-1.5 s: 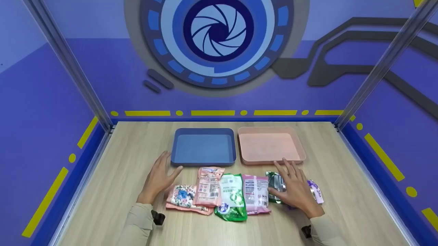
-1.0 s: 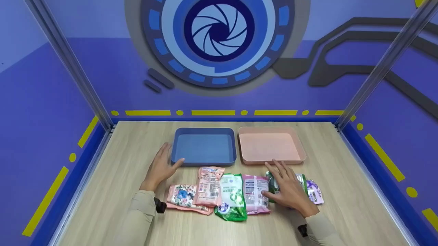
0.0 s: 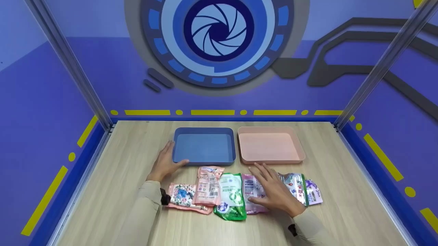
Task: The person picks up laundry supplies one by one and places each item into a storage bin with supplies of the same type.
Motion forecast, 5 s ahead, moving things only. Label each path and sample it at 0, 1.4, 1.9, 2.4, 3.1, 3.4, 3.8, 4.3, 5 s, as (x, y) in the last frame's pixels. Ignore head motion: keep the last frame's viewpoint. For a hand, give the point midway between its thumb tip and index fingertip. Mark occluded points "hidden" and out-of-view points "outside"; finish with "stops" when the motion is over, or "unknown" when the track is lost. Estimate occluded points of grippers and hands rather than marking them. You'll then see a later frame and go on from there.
right hand: (251, 186) (233, 194) (231, 195) (230, 196) (229, 196) (229, 196) (228, 196) (229, 190) (228, 190)

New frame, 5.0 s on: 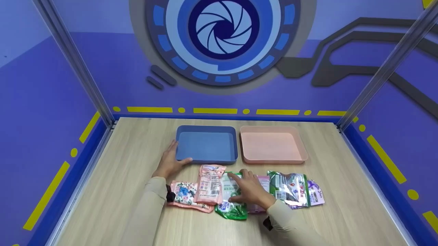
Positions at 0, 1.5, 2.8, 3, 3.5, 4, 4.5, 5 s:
green and white detergent pouch: (232, 195) (233, 194) (234, 192) (234, 192) (235, 191) (236, 190) stops
right hand: (230, 189) (231, 186) (233, 184) (234, 183) (235, 182) stops

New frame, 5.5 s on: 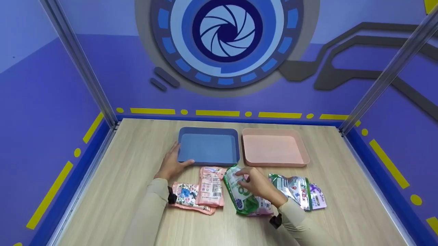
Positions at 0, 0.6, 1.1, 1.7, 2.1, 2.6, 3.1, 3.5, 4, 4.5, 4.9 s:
green and white detergent pouch: (240, 190) (241, 186) (241, 184) (240, 180) (238, 177) (236, 174) (233, 168) (230, 164) (227, 157) (224, 152) (224, 147)
right hand: (239, 180) (241, 177) (240, 175) (239, 171) (238, 169) (236, 166) (234, 161) (231, 158) (227, 151) (226, 145) (225, 141)

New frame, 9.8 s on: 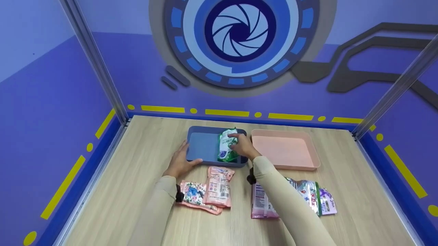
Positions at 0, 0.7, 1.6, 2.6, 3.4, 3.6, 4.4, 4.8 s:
right hand: (231, 144) (230, 145) (231, 144) (225, 151) (211, 169) (210, 173) (206, 188) (206, 190)

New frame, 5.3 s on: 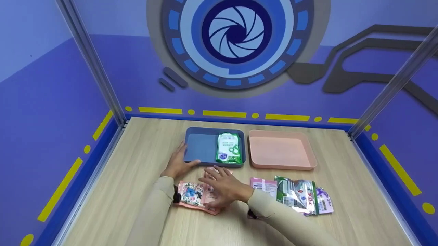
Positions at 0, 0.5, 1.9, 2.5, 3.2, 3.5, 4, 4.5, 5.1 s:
right hand: (206, 194) (209, 198) (211, 201) (212, 201) (214, 200) (216, 201) (216, 198) (217, 193) (223, 192)

